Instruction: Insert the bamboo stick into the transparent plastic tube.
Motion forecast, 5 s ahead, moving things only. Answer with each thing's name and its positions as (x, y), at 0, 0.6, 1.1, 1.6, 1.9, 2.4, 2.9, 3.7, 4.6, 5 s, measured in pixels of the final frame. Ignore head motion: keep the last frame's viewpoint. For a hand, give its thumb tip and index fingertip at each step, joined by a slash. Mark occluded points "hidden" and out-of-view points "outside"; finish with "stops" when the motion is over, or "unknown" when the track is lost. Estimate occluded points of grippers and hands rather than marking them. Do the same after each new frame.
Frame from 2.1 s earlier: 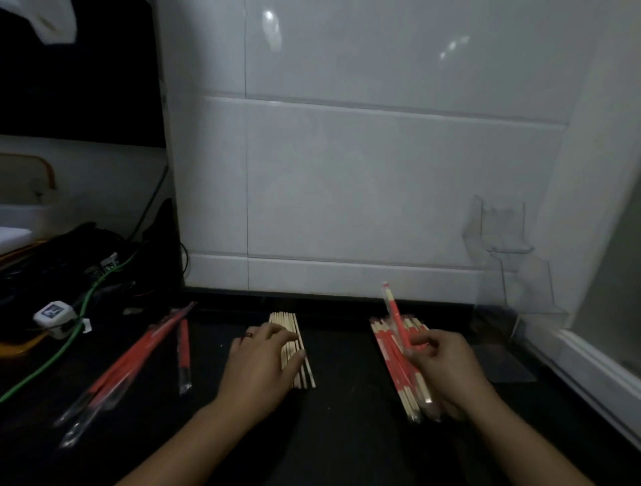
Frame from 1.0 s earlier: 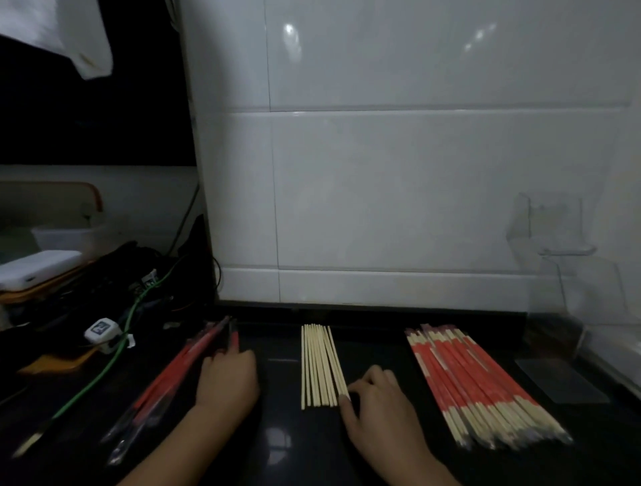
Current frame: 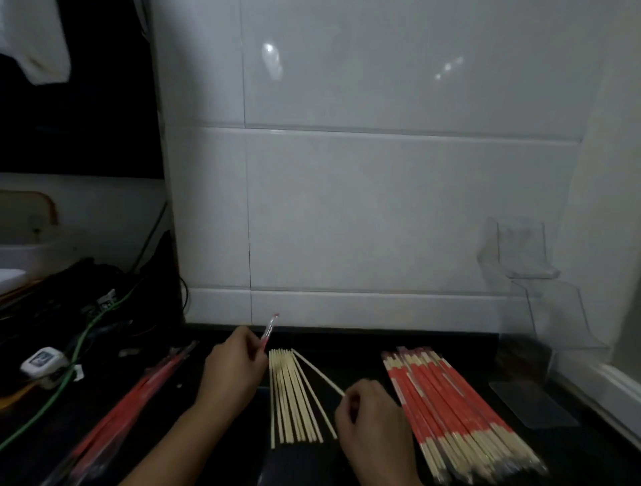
clear and red plastic sleeve: (263, 342) (246, 306) (253, 294) (252, 293) (252, 293) (254, 294) (254, 281) (254, 293) (317, 268) (284, 285)
bamboo stick: (322, 376) (344, 276) (395, 246) (384, 251) (384, 251) (373, 252) (383, 252) (384, 251) (332, 266) (295, 231)
left hand: (263, 350)/(261, 349) (309, 265)/(318, 271) (318, 275)/(320, 281) (321, 275)/(320, 280) (322, 276)/(321, 280) (324, 277)/(323, 281) (320, 280)/(321, 278) (319, 277)/(324, 276) (322, 276)/(328, 276) (288, 248)/(296, 246)
right hand: (338, 394)/(341, 401) (379, 239)/(374, 245) (449, 219)/(439, 218) (436, 219)/(426, 218) (435, 220)/(425, 218) (420, 220)/(409, 220) (439, 218)/(430, 217) (441, 219)/(432, 216) (346, 254)/(334, 241) (315, 361)/(321, 367)

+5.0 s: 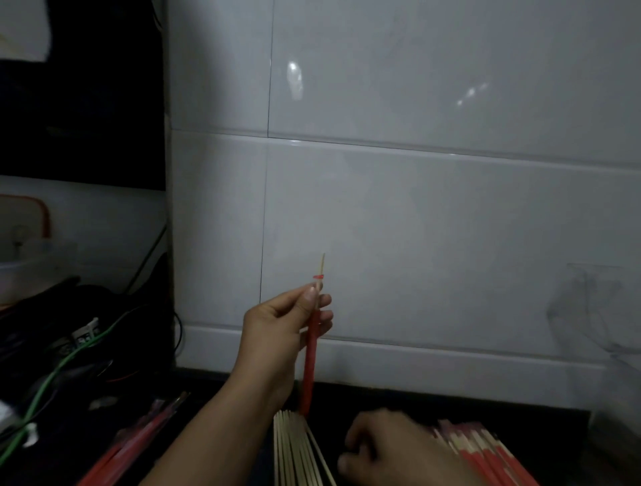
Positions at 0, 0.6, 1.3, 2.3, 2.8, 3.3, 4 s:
clear and red plastic sleeve: (311, 356) (298, 367) (324, 321) (345, 331) (315, 360) (345, 369) (356, 377)
bamboo stick: (322, 460) (344, 445) (414, 305) (411, 311) (332, 281) hidden hidden
left hand: (313, 291)/(322, 288) (316, 291)/(328, 289) (314, 319)/(325, 321) (338, 330)/(348, 335) (323, 293)/(334, 291) (342, 274)/(353, 271) (359, 304)/(368, 309)
right hand: (341, 452)/(348, 458) (364, 482)/outside (475, 283)/(451, 291) (454, 287)/(445, 289) (372, 324)/(380, 287) (361, 327)/(340, 316) (359, 326)/(346, 326)

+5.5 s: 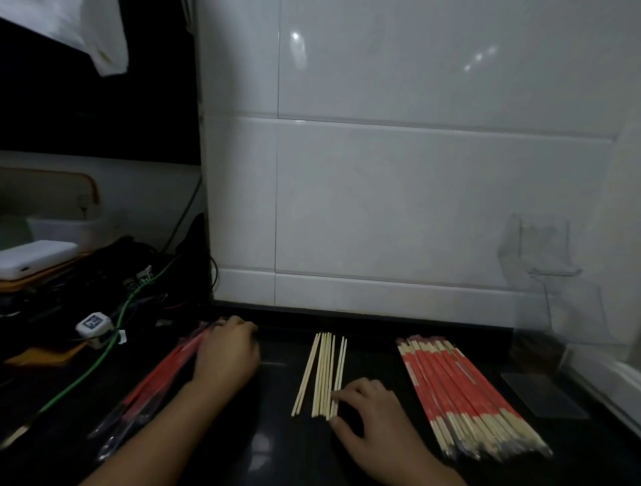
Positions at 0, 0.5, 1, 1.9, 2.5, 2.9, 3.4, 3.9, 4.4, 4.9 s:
clear and red plastic sleeve: hidden (248, 335) (221, 376) (233, 363) (240, 344) (250, 346) (313, 290) (321, 291) (300, 306) (315, 324)
bamboo stick: (340, 374) (340, 374) (347, 374) (372, 328) (397, 308) (376, 305) (331, 208) (309, 207) (319, 234) (314, 245)
bamboo stick: hidden hidden (335, 380) (335, 380) (335, 380) (335, 380) (335, 380) (340, 377) (376, 341) (397, 269)
left hand: (250, 339)/(254, 328) (233, 349)/(251, 323) (292, 357)/(284, 353) (315, 326)/(315, 326) (320, 326)/(321, 321) (332, 327)/(335, 324) (327, 234)/(331, 232) (315, 230)/(319, 232) (313, 262)/(312, 254) (313, 274)/(318, 272)
right hand: (328, 414)/(324, 381) (334, 410)/(323, 387) (341, 398)/(345, 390) (420, 317)/(413, 322) (467, 290)/(457, 296) (432, 277)/(425, 280) (357, 320)/(353, 330) (334, 403)/(340, 404) (393, 337)/(396, 346) (469, 254)/(456, 260)

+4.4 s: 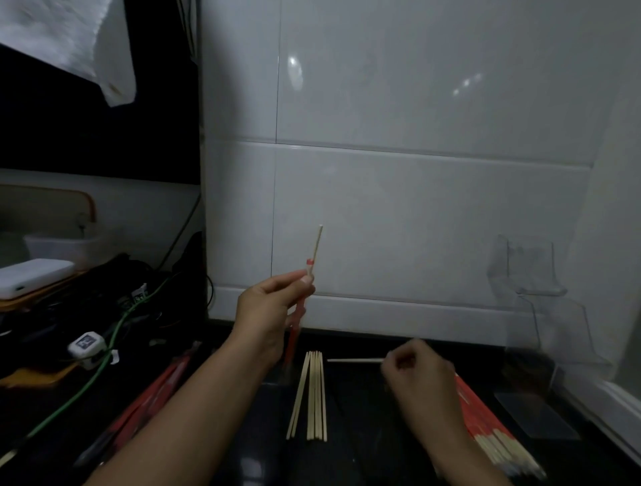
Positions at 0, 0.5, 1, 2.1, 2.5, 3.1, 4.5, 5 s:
clear and red plastic sleeve: (296, 326) (311, 344) (297, 349) (303, 363) (312, 367) (328, 353) (345, 342) (416, 386)
bamboo stick: (371, 361) (390, 291) (416, 265) (401, 283) (361, 289) (334, 276) hidden hidden
left hand: (309, 282)/(308, 275) (309, 295)/(314, 293) (311, 304)/(313, 297) (328, 322)/(334, 324) (341, 312)/(349, 314) (328, 291)/(336, 290) (351, 338)/(355, 345) (314, 347)/(314, 342)
right hand: (387, 357)/(390, 366) (458, 277)/(447, 281) (509, 241)/(501, 246) (477, 240)/(468, 241) (400, 231)/(396, 234) (340, 273)/(334, 277) (369, 270)/(361, 276) (397, 340)/(412, 359)

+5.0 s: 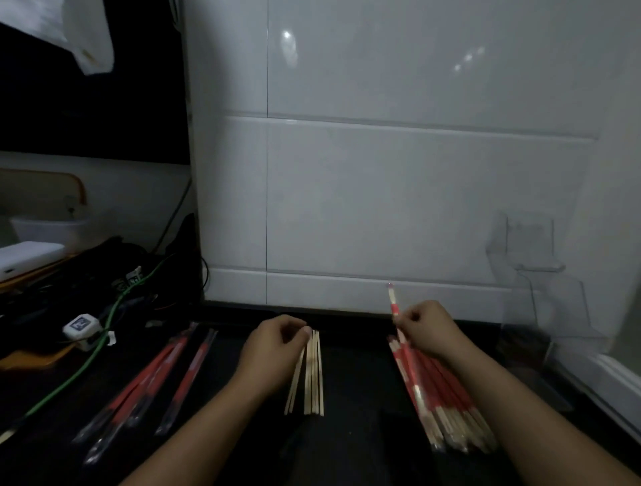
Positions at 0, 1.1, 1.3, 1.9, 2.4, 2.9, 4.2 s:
clear and red plastic sleeve: (187, 380) (271, 357) (273, 352) (299, 291) (297, 287) (318, 305) (328, 307)
bamboo stick: hidden (318, 376) (318, 376) (328, 367) (364, 342) (422, 269) (354, 289)
left hand: (310, 326)/(310, 321) (277, 362)/(258, 356) (265, 351)/(262, 355) (305, 296)/(310, 284) (301, 288)/(309, 291) (314, 309)/(321, 311) (321, 310)/(335, 309)
right hand: (393, 318)/(408, 337) (312, 381)/(318, 387) (324, 388)/(328, 386) (325, 392)/(330, 381) (378, 349)/(376, 348) (475, 252)/(460, 262) (379, 264)/(376, 265)

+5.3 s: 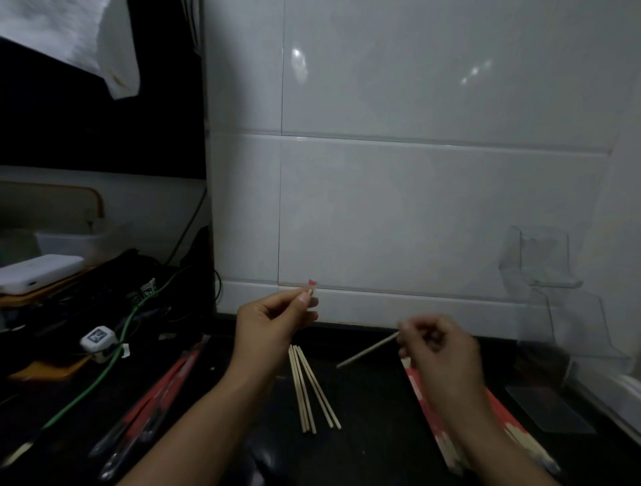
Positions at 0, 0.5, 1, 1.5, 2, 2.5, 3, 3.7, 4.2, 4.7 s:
clear and red plastic sleeve: (309, 294) (333, 322) (340, 330) (341, 333) (347, 337) (345, 339) (348, 340) (327, 364) (352, 380) (378, 371)
bamboo stick: (381, 344) (435, 293) (424, 306) (430, 304) (431, 307) (432, 310) (435, 312) (361, 308) hidden hidden
left hand: (304, 296)/(312, 287) (327, 326)/(337, 321) (334, 337)/(343, 332) (334, 338)/(344, 335) (340, 343)/(350, 339) (339, 343)/(350, 341) (342, 346)/(352, 345) (351, 324)/(362, 321) (349, 316)/(362, 305) (367, 348)/(374, 334)
right hand: (404, 326)/(404, 330) (522, 272)/(507, 277) (501, 278)/(488, 284) (511, 271)/(503, 276) (513, 272)/(503, 279) (512, 277)/(503, 283) (515, 279)/(506, 285) (374, 332)/(367, 295) (364, 295)/(361, 301) (372, 279)/(370, 286)

